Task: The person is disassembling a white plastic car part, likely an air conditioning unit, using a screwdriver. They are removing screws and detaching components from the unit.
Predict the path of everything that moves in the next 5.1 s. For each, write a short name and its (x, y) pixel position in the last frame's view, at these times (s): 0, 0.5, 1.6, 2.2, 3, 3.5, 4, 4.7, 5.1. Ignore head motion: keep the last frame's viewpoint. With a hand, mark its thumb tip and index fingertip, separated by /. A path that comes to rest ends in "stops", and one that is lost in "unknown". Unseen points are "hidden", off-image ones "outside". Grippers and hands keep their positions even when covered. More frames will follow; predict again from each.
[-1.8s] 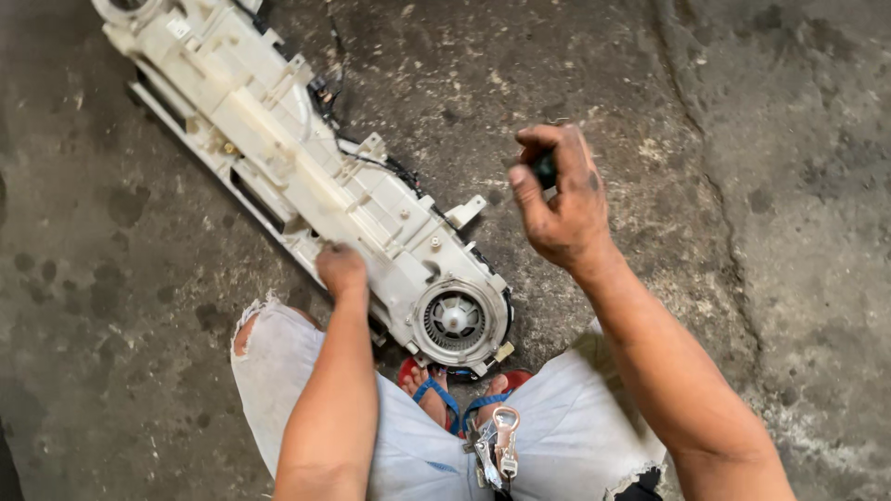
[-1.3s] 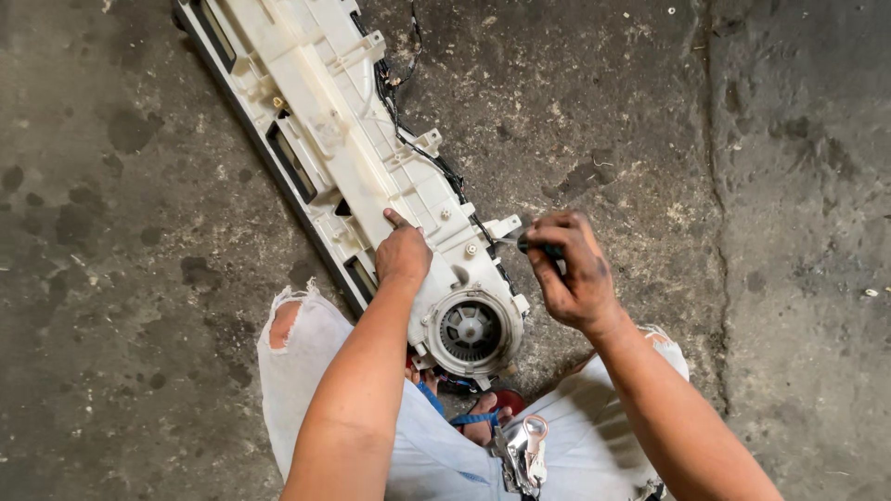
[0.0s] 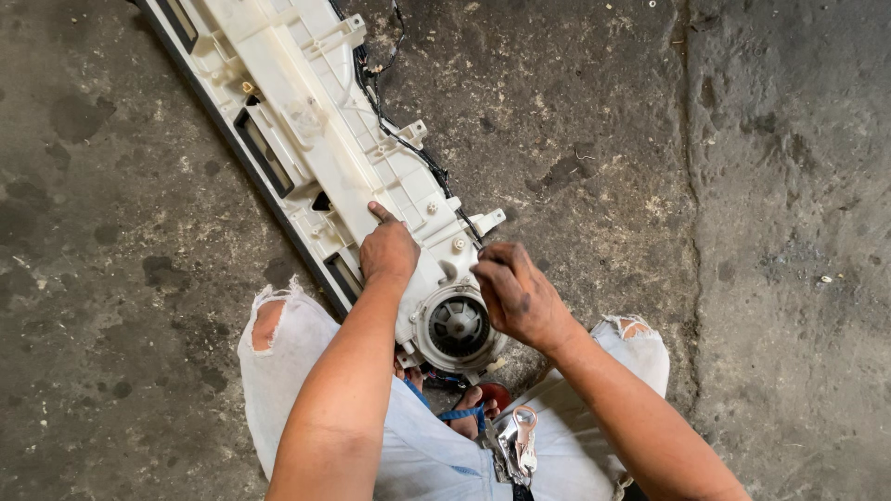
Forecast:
dark-handled screwdriver: (484, 253) (498, 227) (494, 216) stops
right hand: (481, 279)/(480, 260) (489, 233)/(519, 225) (492, 229)/(506, 208) (498, 226)/(479, 198) (495, 224)/(493, 207) (489, 239)/(494, 208) (503, 229)/(489, 193) (494, 227)/(505, 199) (485, 230)/(504, 202)

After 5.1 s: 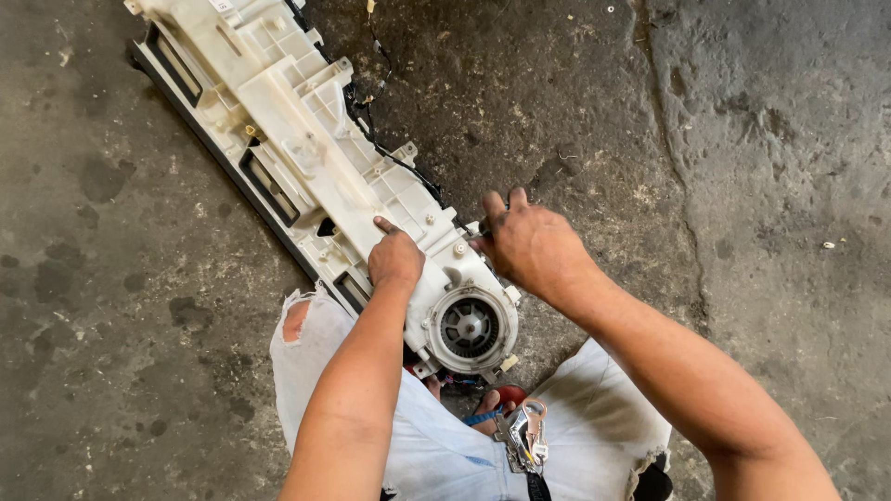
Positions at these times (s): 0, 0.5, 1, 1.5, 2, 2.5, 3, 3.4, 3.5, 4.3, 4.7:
dark-handled screwdriver: (486, 227) (485, 229) (486, 228) (515, 233) (542, 210) (505, 251) (502, 260) (506, 265) (515, 267) (483, 276) (416, 143)
left hand: (403, 249)/(368, 217) (403, 250)/(367, 219) (403, 251)/(366, 219) (406, 243)/(368, 213) (400, 241)/(368, 216) (404, 242)/(373, 216) (424, 243)/(399, 205) (439, 223)/(430, 212) (444, 211)/(446, 217) (453, 180)/(457, 200) (387, 141)/(396, 136)
right hand: (482, 239)/(497, 210) (478, 235)/(484, 202) (506, 249)/(484, 226) (548, 250)/(518, 229) (568, 220)/(565, 197) (519, 267)/(509, 246) (517, 289)/(503, 263) (518, 295)/(513, 267) (524, 299)/(522, 271) (511, 321)/(509, 295) (435, 159)/(433, 140)

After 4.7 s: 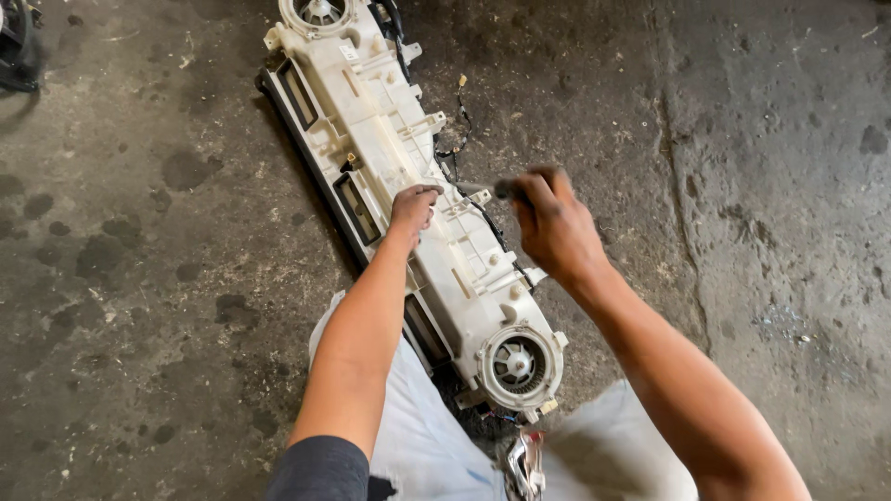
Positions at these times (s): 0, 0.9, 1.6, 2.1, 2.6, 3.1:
dark-handled screwdriver: (503, 188) (450, 154) (462, 143) (449, 146) (449, 142) (457, 146)
right hand: (518, 203)/(516, 188) (455, 155)/(447, 137) (464, 129)/(484, 113) (450, 122)/(457, 111) (460, 140)/(446, 118) (460, 130)/(466, 116)

